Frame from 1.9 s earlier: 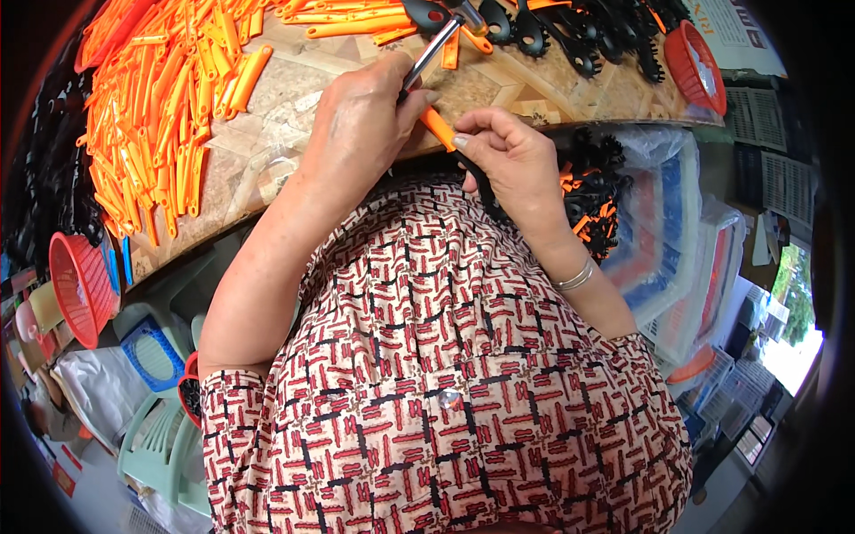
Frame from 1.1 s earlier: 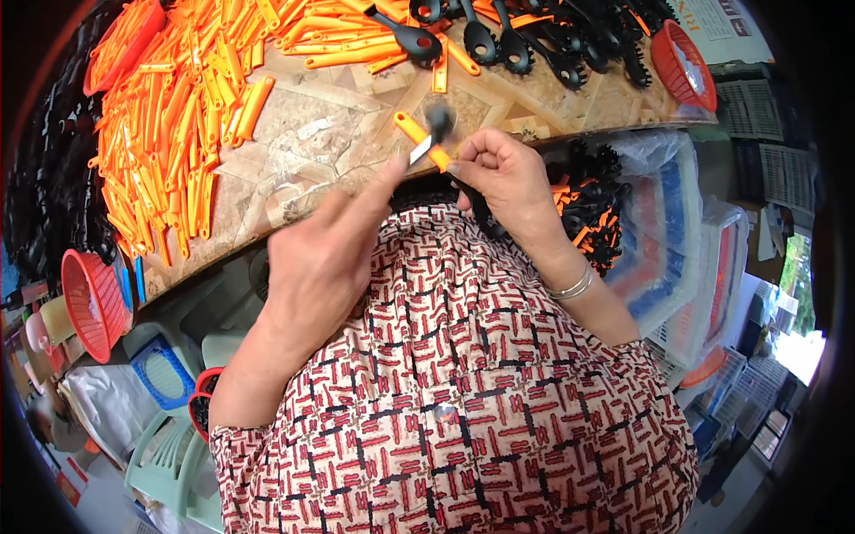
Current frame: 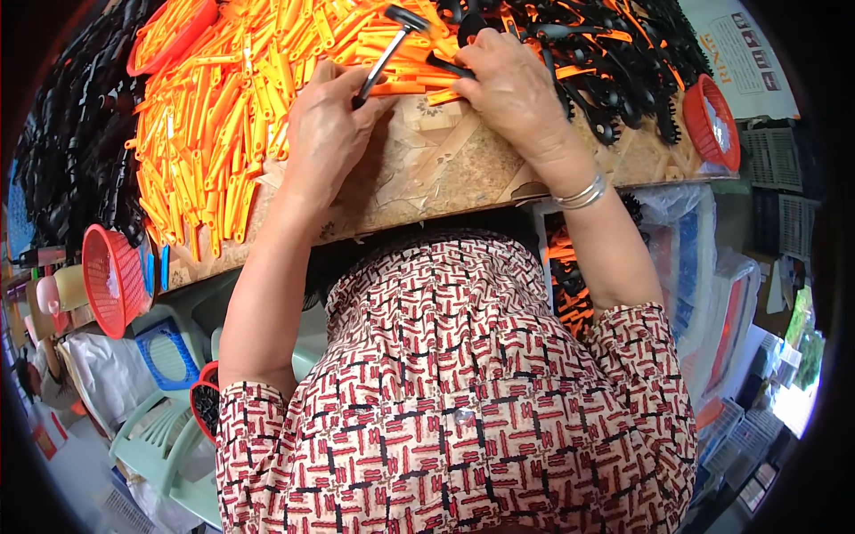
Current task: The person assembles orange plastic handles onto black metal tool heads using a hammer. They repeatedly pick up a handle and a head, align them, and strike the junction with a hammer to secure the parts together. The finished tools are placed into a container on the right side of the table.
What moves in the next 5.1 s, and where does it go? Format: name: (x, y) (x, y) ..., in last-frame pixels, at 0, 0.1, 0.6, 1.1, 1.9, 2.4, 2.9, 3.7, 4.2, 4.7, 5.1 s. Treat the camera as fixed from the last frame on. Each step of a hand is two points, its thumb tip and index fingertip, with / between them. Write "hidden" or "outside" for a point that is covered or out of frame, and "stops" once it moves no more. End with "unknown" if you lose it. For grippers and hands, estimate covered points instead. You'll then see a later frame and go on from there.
small mallet with black and yellow head: (371, 80) (383, 82) (372, 102) (440, 152) (438, 148) (460, 166) (319, 117) (330, 167) (422, 72) (411, 64) (380, 108)
black pasta server with orange handle: (452, 68) (468, 65) (497, 214) (485, 216) (481, 218) (483, 219) (473, 217) (565, 227) hidden hidden hidden
orange plastic handle half: (394, 88) (394, 88) (391, 113) (452, 192) (454, 194) (459, 199) (442, 179) (531, 202) hidden hidden hidden
black pasta server with orange handle: hidden hidden hidden hidden hidden hidden hidden hidden hidden (519, 39) (517, 145)
left hand: (384, 100)/(370, 82) (391, 100)/(374, 82) (377, 114)/(365, 102) (435, 187)/(431, 180) (443, 179)/(438, 170) (452, 184)/(449, 168) (333, 152)/(331, 104) (328, 196)/(317, 155) (430, 96)/(417, 87) (414, 85)/(402, 76) (424, 114)/(416, 100)
right hand: (459, 77)/(468, 65) (487, 70)/(489, 66) (510, 231)/(501, 226) (494, 219)/(486, 222) (484, 220)/(469, 225) (470, 211)/(470, 240) (461, 207)/(465, 242) (562, 224)/(553, 239) (514, 47)/(528, 39) (518, 46)/(528, 33) (509, 160)/(510, 127)

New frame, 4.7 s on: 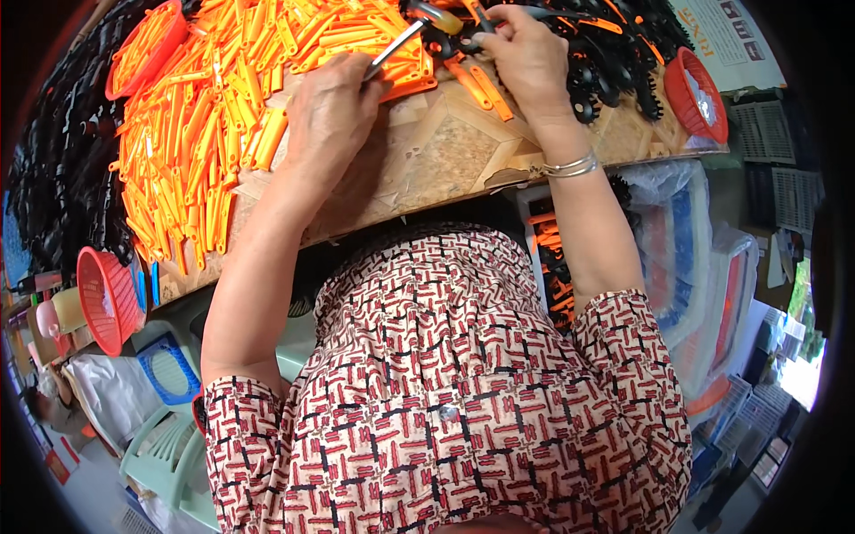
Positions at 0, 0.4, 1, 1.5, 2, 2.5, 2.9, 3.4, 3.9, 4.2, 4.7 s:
small mallet with black and yellow head: (378, 63) (347, 111) (418, 121) (434, 133) (391, 132) (413, 179) (371, 156) (342, 102) (402, 94) (415, 97) (407, 134)
black pasta server with orange handle: (486, 27) (491, 134) (473, 193) (480, 206) (475, 199) (472, 203) (511, 208) hidden hidden hidden hidden
orange plastic handle half: hidden (389, 118) (449, 150) (458, 166) (452, 162) (450, 168) (479, 178) hidden hidden hidden hidden
black pasta server with orange handle: hidden (519, 53) (519, 53) (519, 53) (519, 53) (519, 53) (519, 53) (519, 53) (524, 80) (488, 190) (464, 201)
orange plastic handle half: hidden hidden hidden hidden hidden hidden hidden hidden hidden (407, 75) (436, 161)
left hand: (382, 83)/(370, 76) (392, 112)/(383, 99) (454, 144)/(443, 119) (453, 162)/(437, 137) (411, 157)/(407, 126) (370, 212)/(396, 173) (351, 179)/(357, 137) (356, 118)/(351, 117) (414, 103)/(399, 88) (397, 104)/(393, 87) (440, 148)/(433, 141)
right hand: (486, 34)/(496, 19) (483, 150)/(482, 117) (464, 210)/(474, 176) (472, 224)/(480, 175) (471, 213)/(469, 177) (464, 219)/(476, 156) (506, 226)/(504, 165) (527, 78)/(542, 77) (527, 95)/(528, 107) (493, 204)/(480, 205) (465, 211)/(464, 227)

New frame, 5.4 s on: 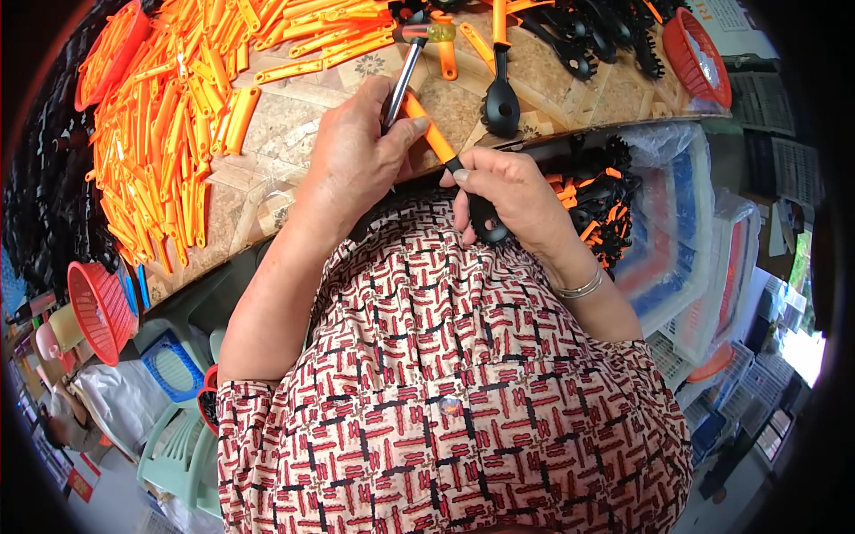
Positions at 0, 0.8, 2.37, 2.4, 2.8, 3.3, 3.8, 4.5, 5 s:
small mallet with black and yellow head: (395, 101) (334, 140) (361, 40) (348, 38) (155, 163) (289, 62) (282, 45) (410, 57) (377, 95)
black pasta server with orange handle: (501, 59) (501, 59) (523, 119) (521, 120) (506, 103) (471, 119) (462, 122) (478, 175) (448, 174)
left hand: (424, 120)/(407, 114) (338, 173)/(340, 117) (377, 54)/(358, 52) (364, 53)/(348, 54) (171, 166)/(168, 171) (308, 73)/(300, 62) (306, 48)/(290, 30) (402, 72)/(389, 58) (410, 102)/(409, 95)
right hand: (456, 167)/(448, 190) (452, 161)/(452, 195) (532, 130)/(533, 119) (529, 139)/(530, 124) (524, 123)/(528, 104) (497, 138)/(497, 117) (483, 142)/(484, 121) (485, 193)/(481, 176) (448, 183)/(443, 198)

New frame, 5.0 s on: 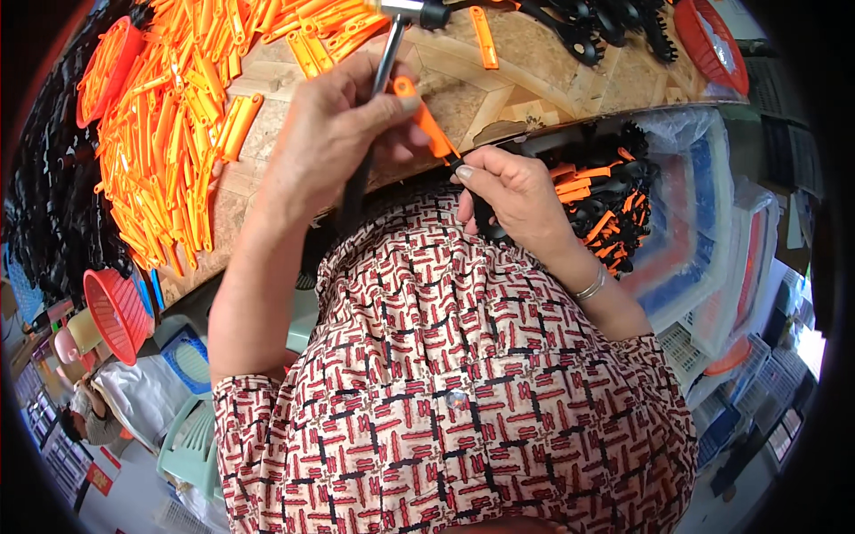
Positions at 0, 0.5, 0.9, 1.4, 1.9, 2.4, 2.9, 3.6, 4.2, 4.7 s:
small mallet with black and yellow head: (379, 87) (397, 102) (377, 132) (341, 129) (261, 98) (269, 65) (294, 46) (368, 97) (406, 109) (397, 105)
black pasta server with orange handle: (456, 164) (463, 166) (463, 164) (462, 162) (622, 160) hidden hidden hidden hidden hidden
orange plastic handle half: (422, 117) (435, 128) (435, 126) (431, 121) (595, 163) hidden hidden hidden hidden hidden
black pasta server with orange handle: hidden hidden hidden hidden outside outside (474, 156) (450, 161) (454, 169) (449, 165)
orange plastic handle half: hidden hidden hidden hidden hidden hidden hidden (399, 98) (428, 126) (425, 126)
left hand: (413, 91)/(413, 85) (426, 108)/(414, 99) (369, 145)/(375, 103) (326, 163)/(335, 104) (280, 104)/(279, 84) (294, 65)/(282, 63) (316, 47)/(288, 53) (428, 101)/(410, 85) (444, 123)/(423, 99) (439, 117)/(414, 108)
right hand: (458, 172)/(455, 187) (456, 160)/(456, 187) (455, 154)/(458, 190) (453, 151)/(454, 186) (634, 139)/(635, 137) outside (479, 175)/(480, 165) (454, 180)/(444, 180) (453, 183)/(441, 184) (447, 170)/(441, 186)

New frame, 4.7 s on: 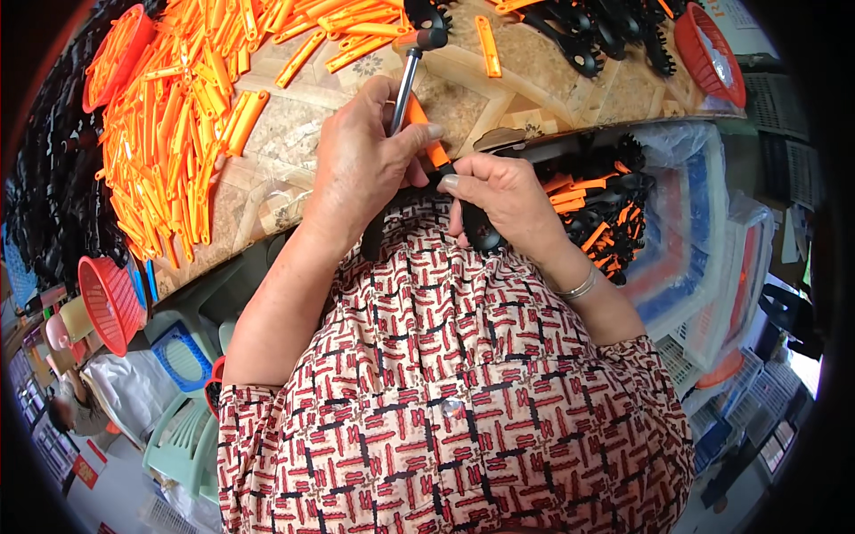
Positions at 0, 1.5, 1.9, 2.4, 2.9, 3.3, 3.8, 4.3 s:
small mallet with black and yellow head: (399, 109) (383, 152) (313, 53) (308, 83) (350, 67) (354, 66) (381, 90) (379, 105)
orange plastic handle half: (426, 132) (429, 133) (587, 169) hidden hidden hidden hidden hidden
black pasta server with orange handle: outside outside outside outside (492, 59) (458, 169) stops
orange plastic handle half: hidden (360, 49) (360, 49) (342, 79) (353, 72) (377, 108) (428, 129) (424, 138)
left hand: (440, 124)/(416, 113) (344, 177)/(369, 130) (328, 61)/(316, 51) (315, 93)/(308, 79) (360, 79)/(346, 65) (380, 72)/(372, 69) (430, 108)/(418, 111) (413, 125)/(415, 125)
right hand: (445, 176)/(439, 192) (451, 162)/(455, 194) (621, 134)/(625, 131) outside (496, 89)/(506, 95) (457, 187)/(464, 195) (448, 183)/(455, 190) (449, 184)/(453, 191)

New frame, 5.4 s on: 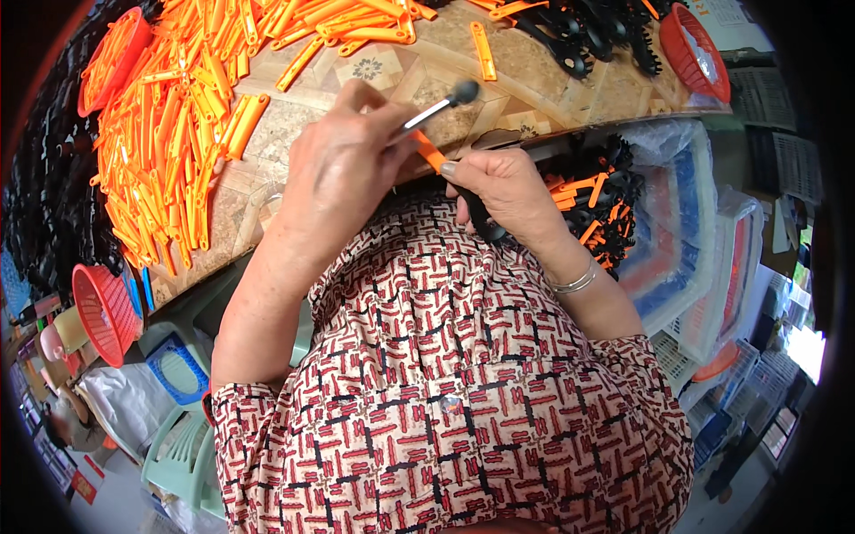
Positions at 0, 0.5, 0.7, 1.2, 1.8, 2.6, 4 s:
small mallet with black and yellow head: (405, 128) (356, 147) (364, 136) (335, 154) (283, 94) (342, 46) (417, 62)
black pasta server with orange handle: (454, 178) (450, 173) (450, 174) (512, 183) hidden hidden hidden
orange plastic handle half: (426, 147) (416, 136) (418, 138) (469, 147) hidden hidden hidden
black utensil with orange handle: hidden hidden hidden hidden hidden (507, 77) (487, 164)
left hand: (406, 138)/(404, 113) (340, 181)/(354, 127) (329, 176)/(357, 128) (326, 171)/(337, 124) (305, 101)/(306, 75) (342, 63)/(347, 41) (426, 82)/(431, 59)
right hand: (441, 167)/(449, 195) (442, 163)/(449, 194) (441, 162)/(450, 193) (498, 172)/(505, 192) outside (550, 107)/(522, 102) (504, 188)/(493, 154)

